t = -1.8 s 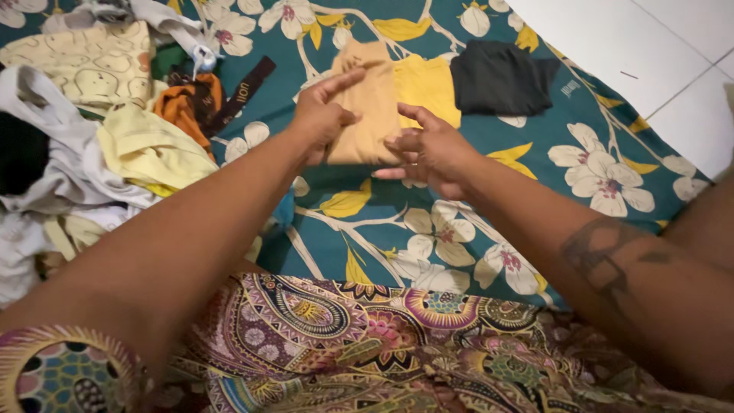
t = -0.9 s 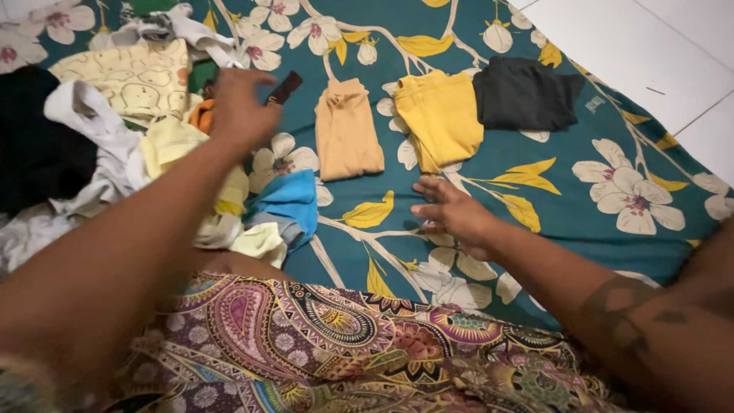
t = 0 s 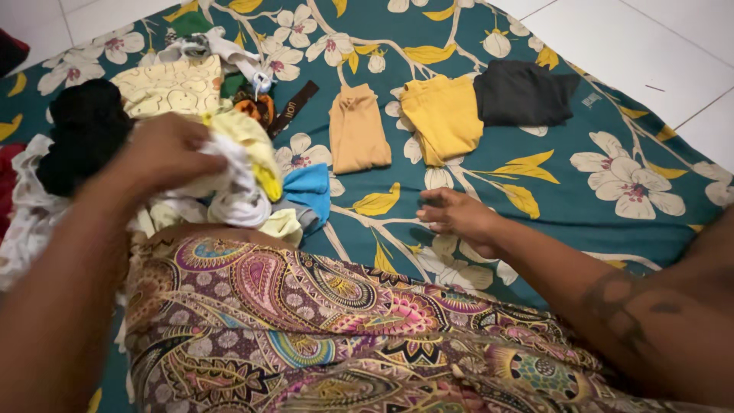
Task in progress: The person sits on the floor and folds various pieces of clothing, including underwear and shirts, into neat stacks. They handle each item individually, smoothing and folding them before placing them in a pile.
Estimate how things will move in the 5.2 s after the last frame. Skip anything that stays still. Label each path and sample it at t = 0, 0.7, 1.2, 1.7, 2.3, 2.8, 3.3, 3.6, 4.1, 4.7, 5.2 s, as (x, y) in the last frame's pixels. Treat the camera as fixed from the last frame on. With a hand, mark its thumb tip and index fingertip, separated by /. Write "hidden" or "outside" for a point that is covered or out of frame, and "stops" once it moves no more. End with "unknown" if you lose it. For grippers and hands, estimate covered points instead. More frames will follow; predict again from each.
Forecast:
white patterned baby pants: (229, 178) (222, 180) (216, 161) (342, 171) (471, 182) (448, 205) (422, 204) (441, 228) (431, 207) (476, 200) (498, 178)
left hand: (218, 168)/(200, 146) (206, 155)/(187, 155) (185, 128)/(170, 105) unknown
right hand: (418, 212)/(418, 197) (407, 227)/(409, 208) (413, 233)/(412, 214) (457, 116)/(401, 149) (507, 167)/(511, 147) (455, 219)/(468, 201) (438, 246)/(443, 230) (453, 218)/(466, 200) (449, 223)/(442, 219) (475, 185)/(466, 185) (485, 163)/(469, 163)

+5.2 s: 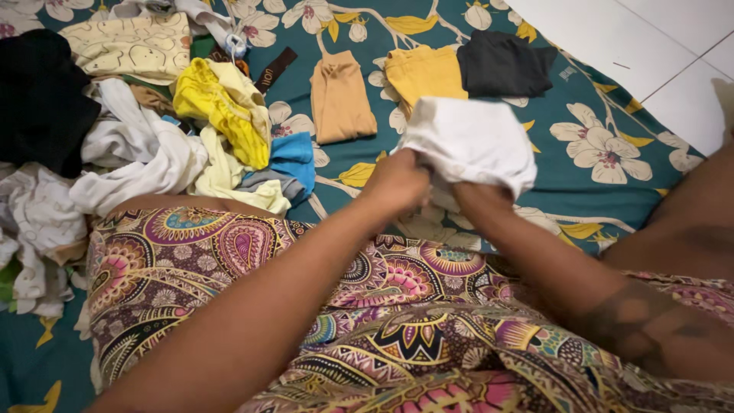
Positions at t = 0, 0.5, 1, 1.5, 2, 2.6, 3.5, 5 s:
white patterned baby pants: (468, 143) (430, 151) (374, 146) (420, 138) (440, 133) (477, 145) (443, 175) (434, 191)
left hand: (430, 174)/(424, 169) (398, 112)/(406, 106) (356, 112)/(369, 110) (352, 105)/(368, 100) (389, 111)/(398, 111) (476, 147)/(480, 140) (297, 94)/(300, 87) (365, 210)/(372, 174)
right hand: (456, 131)/(440, 132) (405, 175)/(397, 154) (404, 177)/(398, 160) (460, 108)/(441, 107) (490, 71)/(442, 82) (494, 91)/(462, 107) (494, 189)/(464, 174) (519, 180)/(524, 173)

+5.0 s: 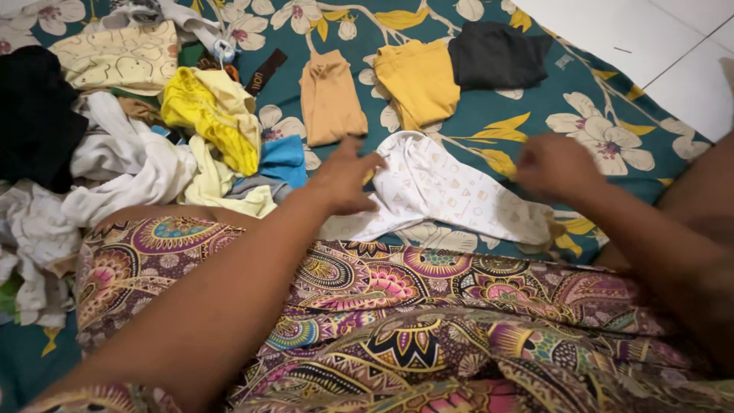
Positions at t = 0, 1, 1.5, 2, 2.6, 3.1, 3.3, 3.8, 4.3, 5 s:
white patterned baby pants: (436, 189) (445, 172) (440, 178) (435, 169) (450, 151) (444, 133) (445, 108) (471, 99) (472, 76) (419, 172)
left hand: (366, 210)/(372, 174) (400, 153)/(392, 150) (397, 128)/(370, 133) (401, 121)/(383, 123) (427, 103)/(408, 67) (414, 48)/(440, 49) (399, 39)/(421, 47) (400, 46)/(405, 52) (437, 37)/(432, 39) (316, 115)/(321, 116)
right hand: (522, 175)/(527, 168) (495, 105)/(484, 113) (483, 162)/(476, 146) (471, 143)/(494, 137) (487, 95)/(516, 67) (491, 76)/(506, 52) (512, 34)/(530, 10) (494, 5)/outside (523, 10)/outside (475, 204)/(458, 194)

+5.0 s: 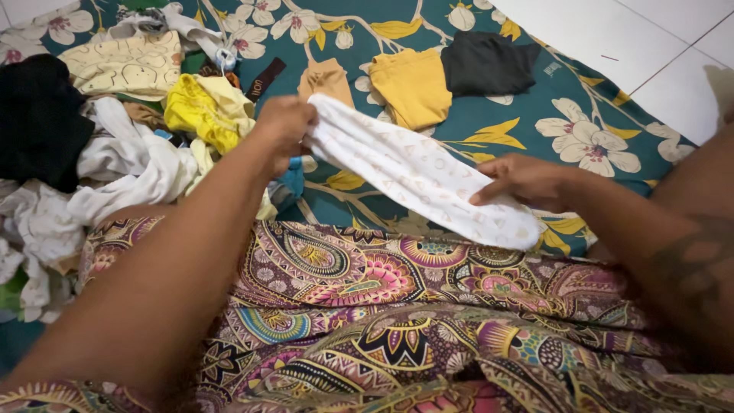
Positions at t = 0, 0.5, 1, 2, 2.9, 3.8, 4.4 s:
white patterned baby pants: (419, 172) (416, 173) (415, 170) (411, 175) (465, 173) (338, 62) (339, 80)
left hand: (315, 116)/(320, 117) (326, 174)/(318, 152) (329, 172)/(325, 159) (335, 156)/(326, 141) (465, 174)/(459, 140) (328, 47)/(326, 33) (327, 87)/(307, 80)
right hand: (475, 204)/(459, 194) (507, 151)/(527, 130) (417, 223)/(424, 173) (484, 181)/(517, 153) (468, 167)/(474, 146) (460, 189)/(461, 188) (460, 198)/(461, 188)

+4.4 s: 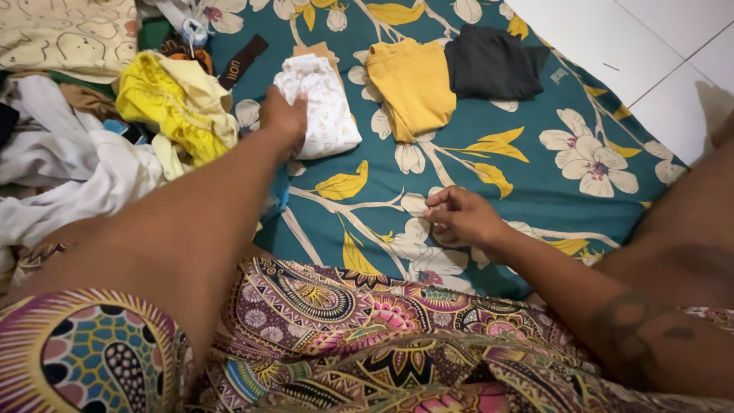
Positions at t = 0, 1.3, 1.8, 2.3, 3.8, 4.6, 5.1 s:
white patterned baby pants: (319, 107) (308, 123) stops
bright yellow shorts: (172, 106) (172, 106) (165, 124) (283, 81) (418, 194) (387, 195) (413, 183)
left hand: (302, 98)/(281, 90) (161, 78)/(141, 52) (131, 75)/(105, 70) (328, 17)/(322, 15) (387, 172)/(406, 160) (369, 165)/(383, 160) (367, 194)/(382, 179)
right hand: (429, 216)/(430, 206) (421, 219)/(422, 205) (411, 227)/(411, 215) (408, 163)/(411, 131) (455, 181)/(440, 166) (441, 197)/(418, 189) (443, 221)/(448, 202)

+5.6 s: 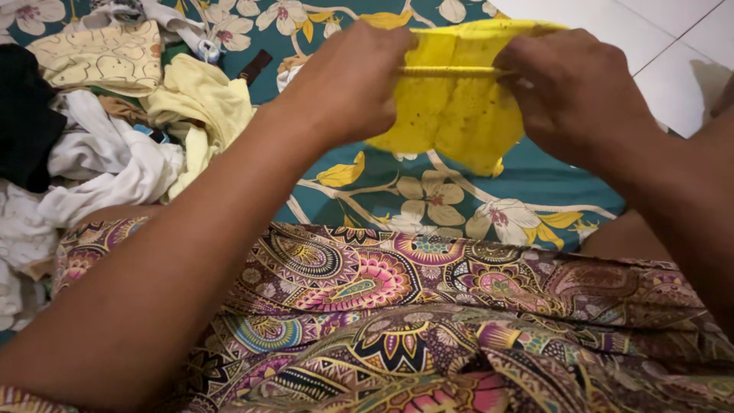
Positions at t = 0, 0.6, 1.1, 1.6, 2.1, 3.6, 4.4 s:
bright yellow shorts: (453, 101) (439, 156) (429, 166) (431, 182) (405, 189) (418, 184) (421, 181)
left hand: (383, 86)/(407, 48) (378, 177)/(396, 165) (417, 247)/(424, 215) (406, 244)/(387, 230) (376, 225)/(369, 231) (367, 209)/(359, 178) (386, 183)/(369, 158)
right hand: (506, 87)/(507, 76) (426, 230)/(420, 214) (491, 172)/(503, 169) (497, 136)/(507, 135) (405, 121)/(413, 106) (405, 204)/(408, 161) (390, 239)/(400, 164)

